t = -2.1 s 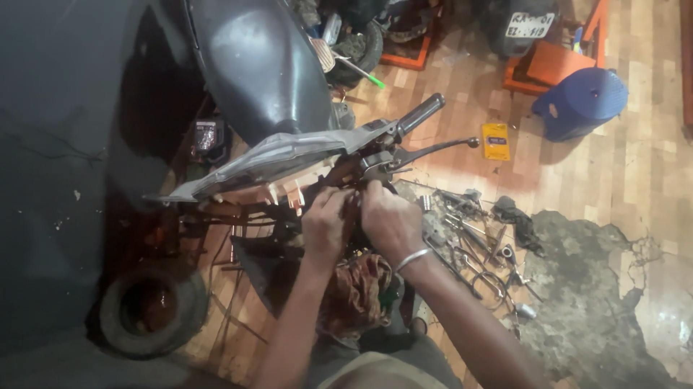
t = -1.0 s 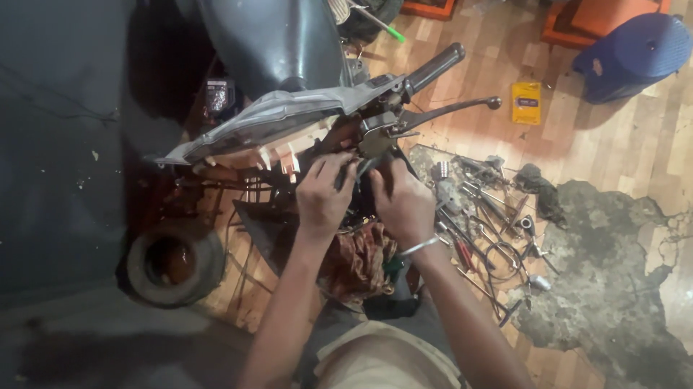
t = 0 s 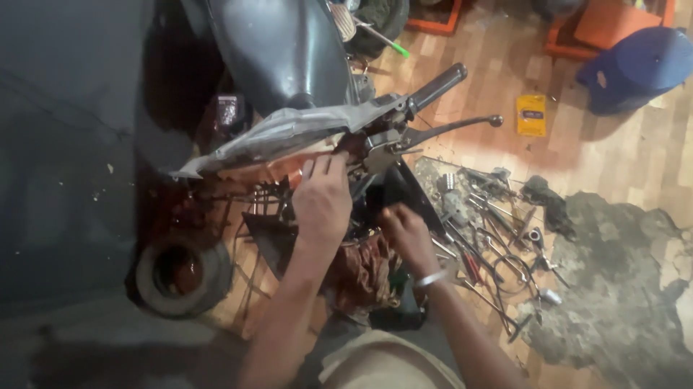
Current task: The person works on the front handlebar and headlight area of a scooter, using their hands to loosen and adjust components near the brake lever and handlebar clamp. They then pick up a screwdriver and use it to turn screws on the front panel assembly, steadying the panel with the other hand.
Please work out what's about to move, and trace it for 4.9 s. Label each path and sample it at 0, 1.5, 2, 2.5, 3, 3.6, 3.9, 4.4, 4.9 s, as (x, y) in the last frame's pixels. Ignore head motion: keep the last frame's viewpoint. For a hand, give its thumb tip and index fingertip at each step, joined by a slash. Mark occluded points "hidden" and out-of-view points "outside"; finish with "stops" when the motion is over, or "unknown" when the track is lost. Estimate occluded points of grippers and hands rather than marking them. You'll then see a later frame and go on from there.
screwdriver with green handle and yellow shaft: hidden hidden hidden hidden hidden (463, 277) (508, 258) (442, 240) (472, 254)
right hand: (389, 210)/(384, 218) (446, 272)/(448, 276) (428, 287)/(431, 294) (451, 281)/(453, 282) (481, 262)/(487, 256) (509, 276)/(500, 270) (533, 322)/(523, 296) (468, 300)/(473, 266) (500, 324)/(496, 289)

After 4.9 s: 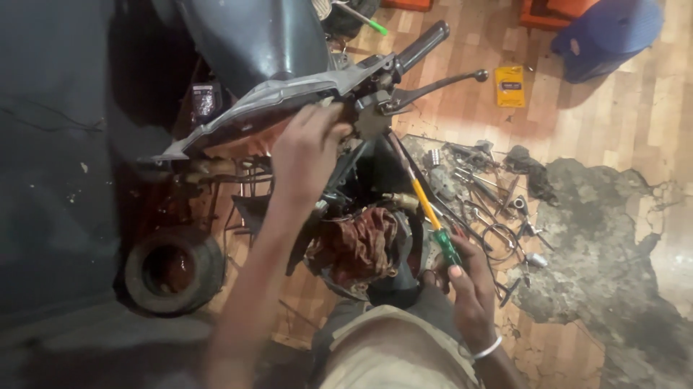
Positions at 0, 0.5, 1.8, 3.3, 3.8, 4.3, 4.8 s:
screwdriver with green handle and yellow shaft: (428, 211) (380, 252) (413, 303) (389, 181) (393, 175) (394, 176) (400, 181)
left hand: (343, 130)/(340, 116) (356, 210)/(365, 209) (374, 313)/(396, 297) (363, 147)/(364, 138) (353, 131)/(343, 106) (354, 125)/(344, 114) (352, 129)/(346, 120)
right hand: (454, 267)/(451, 239) (421, 290)/(418, 270) (430, 320)/(434, 310) (403, 222)/(399, 191) (412, 203)/(413, 178) (412, 208)/(409, 185) (424, 205)/(415, 186)

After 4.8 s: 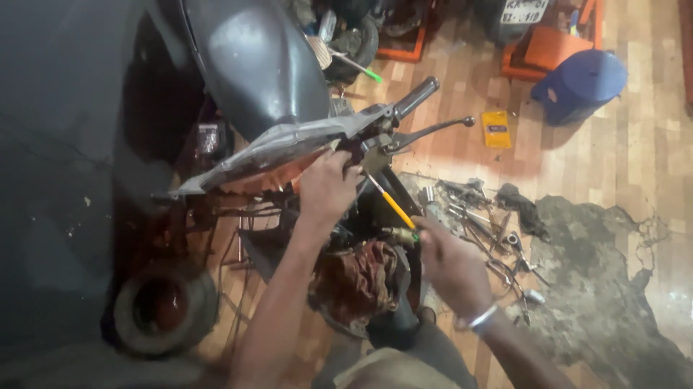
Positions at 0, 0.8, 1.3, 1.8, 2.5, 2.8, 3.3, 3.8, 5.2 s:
screwdriver with green handle and yellow shaft: (401, 214) (406, 214) (403, 214) (397, 215) (395, 220) (399, 223) (394, 212) (394, 223) (398, 240)
right hand: (424, 237)/(415, 219) (427, 244)/(423, 217) (419, 245)/(421, 223) (416, 245)/(413, 218) (411, 253)/(406, 223) (413, 260)/(414, 232) (410, 247)/(405, 216) (411, 255)/(408, 225) (423, 252)/(407, 238)

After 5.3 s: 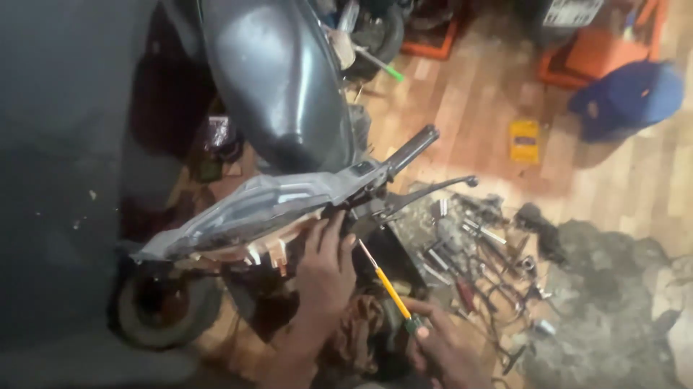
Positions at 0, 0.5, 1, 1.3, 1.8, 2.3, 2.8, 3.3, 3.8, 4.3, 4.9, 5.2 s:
screwdriver with green handle and yellow shaft: (397, 301) (414, 289) (426, 285) (426, 273) (435, 253) (421, 284) (423, 278) (421, 280) (420, 283) (431, 273) (433, 276) (430, 272)
left hand: (353, 236)/(341, 214) (381, 231)/(374, 199) (378, 231)/(367, 201) (377, 228)/(366, 207) (380, 213)/(361, 191) (381, 227)/(367, 203) stops
right hand: (426, 331)/(409, 307) (427, 331)/(427, 293) (441, 316)/(447, 286) (447, 307)/(448, 283) (456, 287)/(457, 260) (433, 322)/(443, 298) (438, 314)/(449, 292) (440, 317)/(439, 291) (443, 310)/(439, 297) (452, 299)/(435, 293) (441, 312)/(455, 291) (442, 306)/(441, 295)

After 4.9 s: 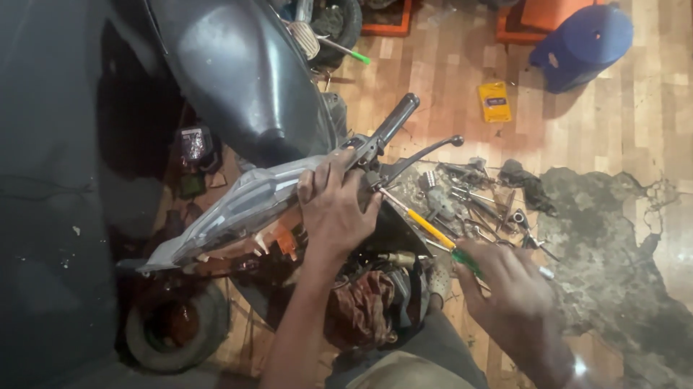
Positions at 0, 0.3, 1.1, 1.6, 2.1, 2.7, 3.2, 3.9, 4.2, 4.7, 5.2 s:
screwdriver with green handle and yellow shaft: (436, 234) (431, 234) (447, 228) (441, 232) (447, 224) (441, 231) (428, 234) (421, 225) (431, 229) (416, 224) (433, 233)
scooter handlebar assembly with grey panel: (271, 201) (268, 200) (280, 200) (278, 201) (278, 202) (266, 210) (271, 209) (269, 207) (271, 207) (268, 208) (253, 197)
left hand: (380, 201)/(361, 177) (377, 199)/(358, 178) (390, 192)/(371, 174) (398, 189)/(370, 164) (398, 182)/(369, 158) (401, 183)/(365, 169) (401, 175)/(358, 174) (396, 172)/(355, 169) (397, 176)/(354, 173) (404, 173)/(355, 179) (381, 211)/(363, 195)
right hand: (450, 267)/(460, 245) (448, 264)/(446, 254) (465, 262)/(466, 236) (467, 262)/(472, 232) (469, 258)/(463, 238) (473, 286)/(471, 260) (453, 262)/(440, 237) (449, 258)/(441, 232) (453, 259)/(445, 234) (444, 259)/(434, 233) (455, 264)/(445, 235)

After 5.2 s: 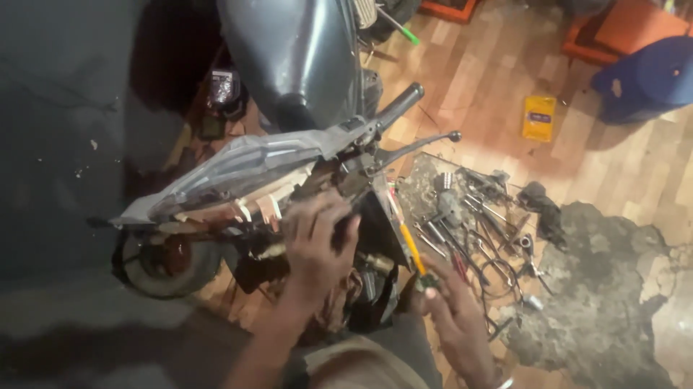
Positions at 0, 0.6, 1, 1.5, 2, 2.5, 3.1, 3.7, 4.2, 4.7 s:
screwdriver with green handle and yellow shaft: (415, 254) (388, 247) (404, 240) (402, 237) (401, 238) (401, 240) (397, 249) (392, 246) (398, 242) (412, 255)
scooter handlebar assembly with grey panel: (258, 177) (258, 177) (258, 177) (258, 177) (258, 177) (258, 177) (250, 185) (247, 191) (249, 192) (250, 199)
left hand: (366, 219)/(352, 199) (373, 205)/(372, 195) (392, 222)/(401, 211) (394, 217)/(398, 216) (394, 213)/(401, 211) (391, 213)/(395, 211) (337, 194)/(348, 181) (330, 169)/(344, 164) (329, 187)/(343, 174) (333, 191)/(344, 183)
right hand: (428, 290)/(427, 259) (396, 291)/(400, 258) (431, 277)/(430, 252) (413, 285)/(434, 245) (426, 272)/(427, 245) (429, 266)/(412, 255) (410, 284)/(416, 257) (402, 272)/(404, 250) (418, 278)/(412, 246) (434, 270)/(420, 264)

